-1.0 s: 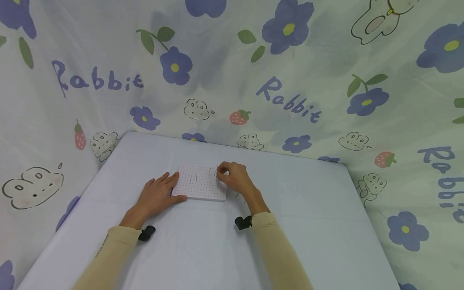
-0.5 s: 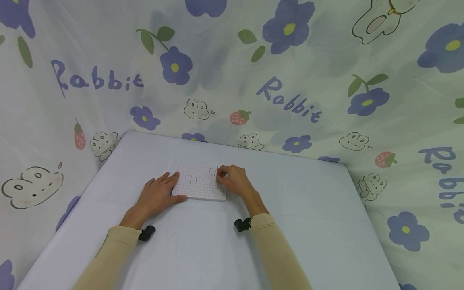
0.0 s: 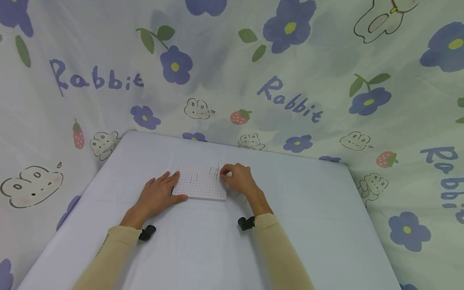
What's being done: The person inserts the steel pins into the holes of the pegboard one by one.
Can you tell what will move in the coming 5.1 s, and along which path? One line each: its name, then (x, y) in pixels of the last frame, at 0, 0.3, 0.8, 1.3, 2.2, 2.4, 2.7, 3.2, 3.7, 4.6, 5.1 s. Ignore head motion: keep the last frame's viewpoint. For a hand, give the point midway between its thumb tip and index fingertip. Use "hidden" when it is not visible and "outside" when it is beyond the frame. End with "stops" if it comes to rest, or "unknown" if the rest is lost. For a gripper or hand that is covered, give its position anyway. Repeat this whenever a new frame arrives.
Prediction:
thin steel pin: hidden (240, 192) (240, 192) (242, 194) (245, 189) (244, 182) (236, 172) (227, 167) (224, 172) stops
right hand: (213, 176) (222, 175) (233, 187) (234, 194) (235, 191) (233, 187) (228, 176) (220, 170) (216, 170) (215, 173) (216, 174)

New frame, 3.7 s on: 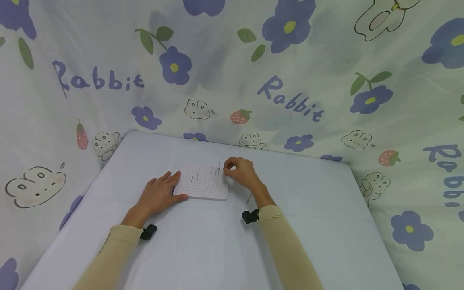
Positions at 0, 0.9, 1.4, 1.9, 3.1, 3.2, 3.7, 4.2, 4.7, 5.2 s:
thin steel pin: (249, 197) (249, 197) (249, 197) (249, 197) (251, 199) (251, 199) (249, 199) (254, 192) (237, 172) hidden
right hand: (216, 170) (216, 173) (216, 174) (230, 177) (245, 200) (245, 200) (246, 200) (244, 195) (229, 175) unknown

